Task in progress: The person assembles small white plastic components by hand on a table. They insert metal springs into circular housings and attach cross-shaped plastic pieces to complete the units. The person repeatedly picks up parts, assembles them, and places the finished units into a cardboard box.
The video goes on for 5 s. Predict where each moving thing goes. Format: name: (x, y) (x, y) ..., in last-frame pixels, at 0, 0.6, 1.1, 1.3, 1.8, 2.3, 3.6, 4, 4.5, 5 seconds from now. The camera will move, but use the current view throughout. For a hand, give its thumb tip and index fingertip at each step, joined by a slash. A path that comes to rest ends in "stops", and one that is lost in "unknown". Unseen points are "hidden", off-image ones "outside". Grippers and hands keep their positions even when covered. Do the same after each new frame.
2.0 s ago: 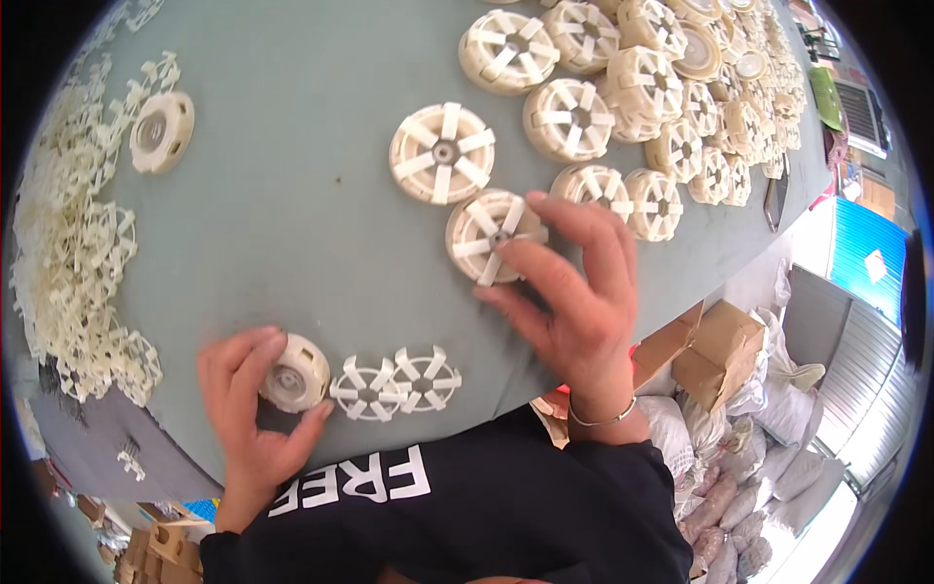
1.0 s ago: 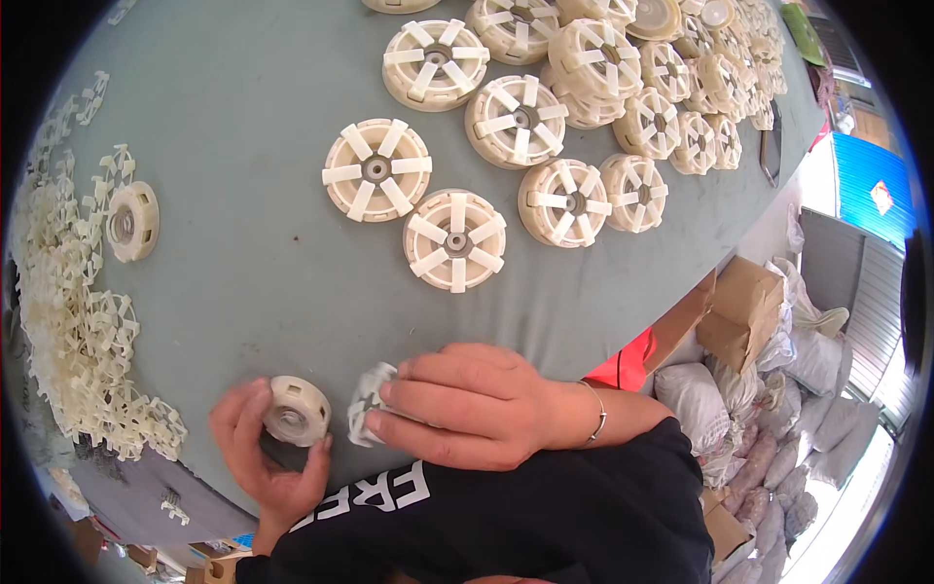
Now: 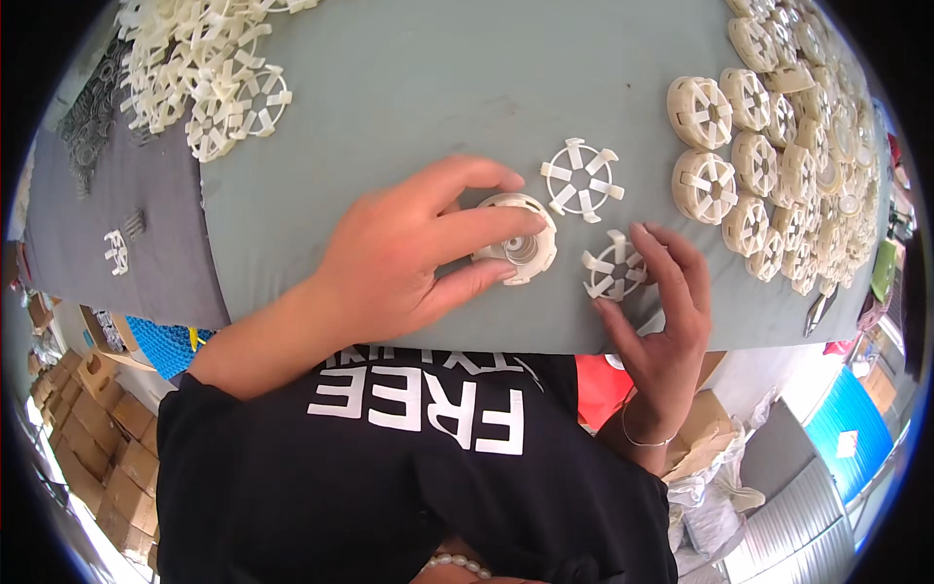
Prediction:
round cream plastic housing: (514, 238) (515, 239) (540, 254) (793, 196) (778, 188) stops
white spoked plastic ring: (614, 267) (532, 245) (538, 253) (793, 196) hidden hidden hidden hidden hidden hidden
white spoked plastic ring: (581, 180) (581, 180) (581, 180) (581, 180) (581, 180) (581, 180) (629, 271) (622, 251) (520, 245) (492, 233)
round cream plastic housing: outside outside outside outside outside outside (481, 129) (503, 229) (499, 227) (488, 223)
left hand: (485, 273)/(529, 210) (493, 273)/(529, 184) (463, 252)/(496, 167) (463, 239)/(488, 178) (505, 241)/(510, 108) (510, 231)/(540, 140) (476, 177)/(498, 75) (490, 271)/(528, 216) (481, 246)/(509, 167) (453, 232)/(498, 169)
right hand: (604, 300)/(641, 231) (543, 292)/(540, 214) (564, 291)/(575, 226) (782, 249)/(821, 244) (704, 252)/(739, 241) (738, 246)/(777, 250) (601, 292)/(639, 223) (605, 284)/(644, 217) (522, 284)/(550, 202) (471, 272)/(510, 212)

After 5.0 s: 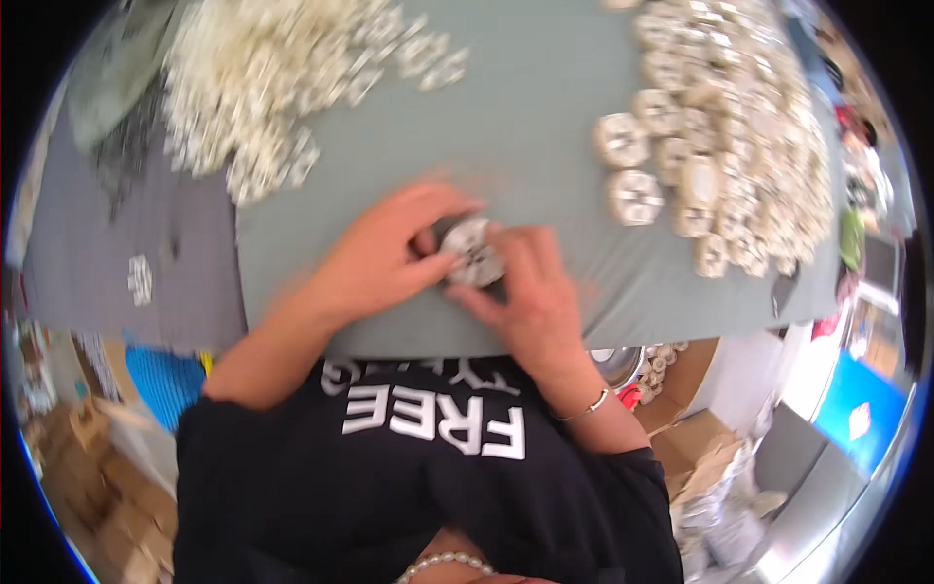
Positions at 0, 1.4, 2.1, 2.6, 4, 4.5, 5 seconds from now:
pile of assembled plastic units: (737, 131) (751, 60) (768, 78) (771, 103) (703, 12) stops
steel bowl: (616, 364) (616, 364) (616, 364) (616, 364) (616, 364) (616, 364) (617, 338)
left hand: (444, 262)/(473, 210) (719, 145)/(733, 74) (721, 120)/(740, 87) (730, 119)/(756, 105) (635, 291)/(656, 287) (635, 268)/(651, 265) (614, 288)/(633, 282)
right hand: (460, 293)/(485, 240) (735, 126)/(772, 139) (714, 261)/(770, 265) (755, 163)/(796, 190) (530, 382)/(525, 379) (583, 336)/(573, 329) (594, 343)/(587, 328)

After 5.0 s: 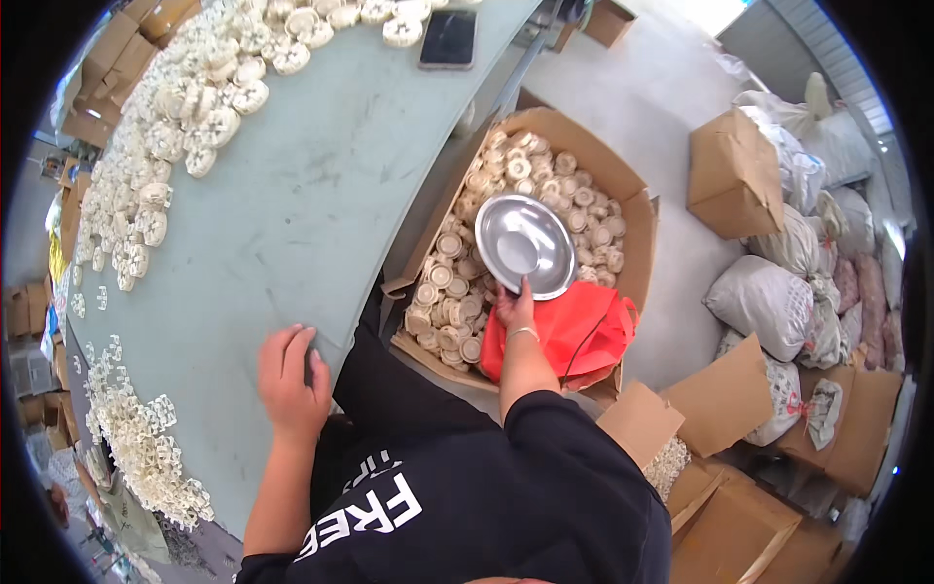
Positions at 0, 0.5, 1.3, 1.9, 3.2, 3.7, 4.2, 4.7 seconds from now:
steel bowl: (524, 247) (587, 196) (567, 248) (552, 254) (558, 232) (558, 232) (557, 251) (530, 241)
left hand: (309, 354)/(308, 332) (307, 367)/(302, 342) (309, 385)/(299, 366) (306, 384)/(300, 371) (303, 398)/(295, 385) (304, 392)/(300, 376) (312, 382)/(307, 366) (312, 369)/(310, 354)
right hand: (523, 273)/(509, 271) (595, 240)/(620, 212) (564, 290)/(571, 285) (543, 298)/(548, 292) (439, 261)/(443, 237) (555, 264)/(558, 247) (580, 284)/(580, 284) (552, 284)/(553, 289)

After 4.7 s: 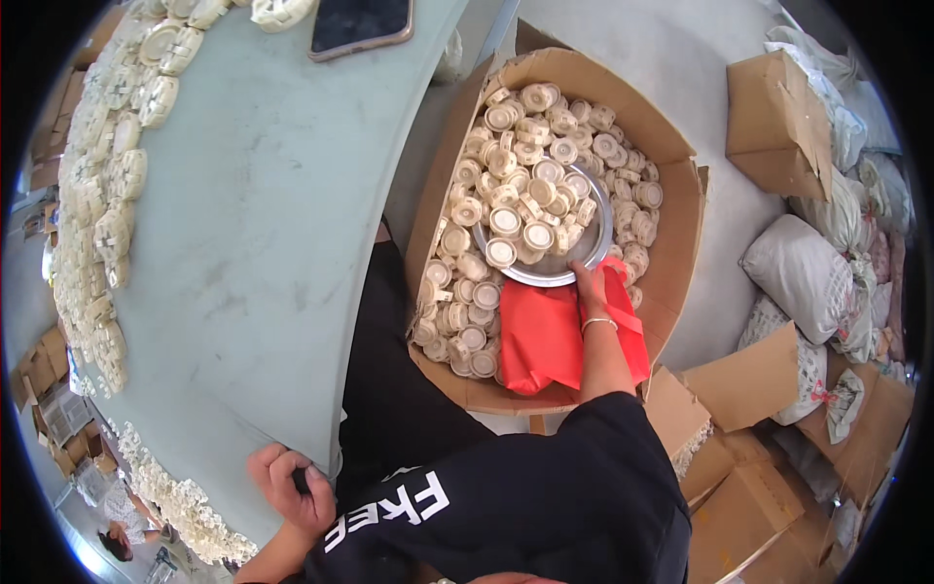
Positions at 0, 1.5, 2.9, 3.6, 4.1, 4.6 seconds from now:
steel bowl: (543, 219) (181, 371) (179, 538) hidden (603, 184) (561, 250)
round cream plastic housing: hidden hidden hidden hidden (231, 475) (288, 546)
left hand: (309, 474)/(302, 463) (314, 514)/(210, 509) (221, 453)/(183, 448) (246, 451)/(195, 447) (257, 456)/(230, 461) (311, 536)/(289, 535)
right hand: (570, 261)/(572, 262) (246, 361)/(235, 313) (147, 498)/(136, 517) (218, 556)/(225, 351) (648, 249)/(668, 235) (252, 484)/(226, 474)

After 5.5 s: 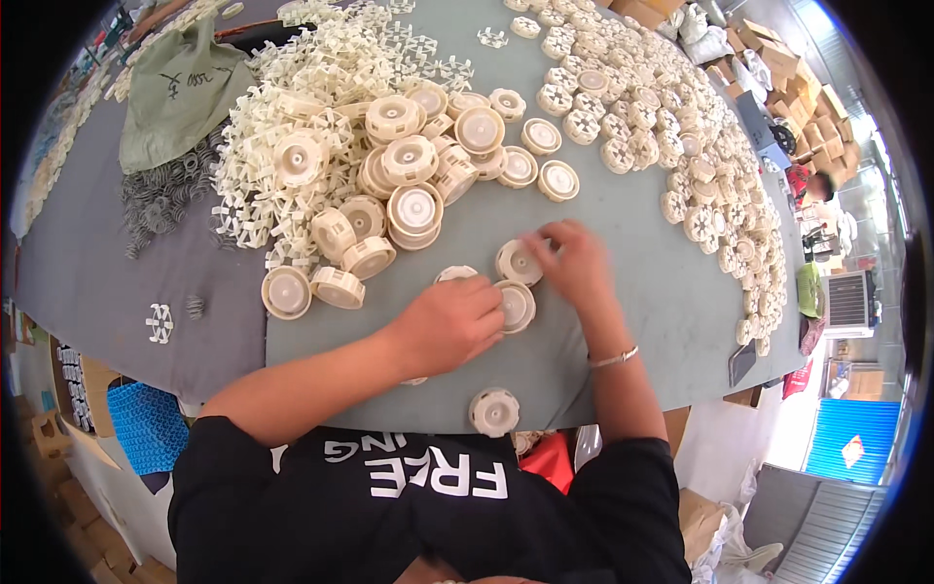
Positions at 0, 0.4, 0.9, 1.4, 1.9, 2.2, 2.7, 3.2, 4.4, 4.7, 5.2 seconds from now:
round cream plastic housing: (509, 307) (512, 295) (356, 390) stops
round cream plastic housing: (520, 261) (453, 363) stops
round cream plastic housing: (558, 180) (513, 191) (602, 252) (513, 335) stops
round cream plastic housing: hidden hidden (562, 241) (558, 236) (501, 237) (468, 314) stops
round cream plastic housing: hidden hidden (529, 207) (515, 235) (416, 319) stops
round cream plastic housing: (337, 288) (337, 288) (337, 288) (337, 288) (337, 306) (319, 374) (305, 389) stops
round cream plastic housing: (368, 257) (368, 257) (368, 257) (368, 257) (368, 257) (363, 275) (371, 284) stops
round cream plastic housing: (333, 234) (333, 234) (333, 234) (333, 234) (333, 234) (333, 234) (333, 234) (353, 234) (363, 227) stops
round cream plastic housing: hidden hidden hidden hidden hidden hidden hidden hidden (486, 154) (486, 151) (608, 296)
bunch of metal springs: hidden hidden hidden hidden hidden hidden hidden (240, 226) (500, 448) (523, 438) (517, 438)
left hand: (491, 344)/(489, 321) (512, 319)/(504, 290) (452, 305)/(453, 268) (499, 260)/(517, 236) (339, 320)/(336, 289) (334, 411)/(327, 374) (206, 276)/(163, 252) (247, 233)/(223, 203) (507, 465)/(516, 457) (530, 462)/(542, 454) (526, 457)/(541, 445)
right hand: (527, 240)/(543, 231) (501, 213)/(514, 167) (602, 268)/(614, 234) (553, 258)/(566, 221) (468, 231)/(462, 209) (389, 283)/(368, 271) (369, 250)/(346, 206) (377, 241)/(364, 211) (526, 310)/(526, 270) (486, 181)/(484, 140) (619, 286)/(615, 272)

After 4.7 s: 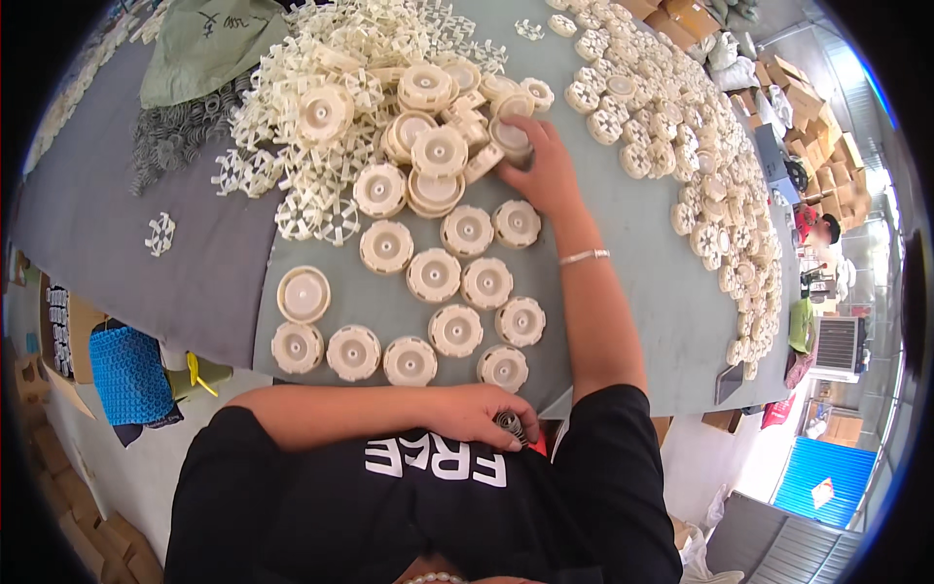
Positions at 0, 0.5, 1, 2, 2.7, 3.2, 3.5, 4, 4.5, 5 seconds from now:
round cream plastic housing: (511, 134) (610, 294) (556, 347) stops
bunch of metal springs: (511, 425) (506, 423) (481, 398) (489, 403) (489, 407) (472, 403) (460, 401) (475, 368) (470, 357) (472, 342)
metal coil spring: hidden hidden (520, 404) (556, 348) stops
metal coil spring: hidden hidden hidden hidden (501, 432) (496, 364) stops
metal coil spring: hidden hidden hidden hidden hidden (499, 395) (541, 328) (515, 316) stops
metal coil spring: hidden hidden hidden hidden hidden hidden hidden hidden (511, 396) (561, 251)
left hand: (516, 450)/(528, 443) (514, 444)/(529, 433) (507, 414)/(516, 394) (492, 420)/(492, 394) (486, 397)/(492, 399) (485, 392)/(497, 379) (478, 396)/(492, 376) (470, 353)/(497, 327) (456, 348)/(480, 336) (459, 361)/(470, 324)
right hand: (505, 165)/(509, 124) (621, 285)/(619, 272) (521, 419)/(532, 385) (499, 422)/(509, 402) (507, 435)/(524, 418) (507, 408)/(512, 368) (539, 337)/(549, 319) (478, 388)/(489, 357) (501, 405)/(515, 377) (560, 256)/(570, 241)

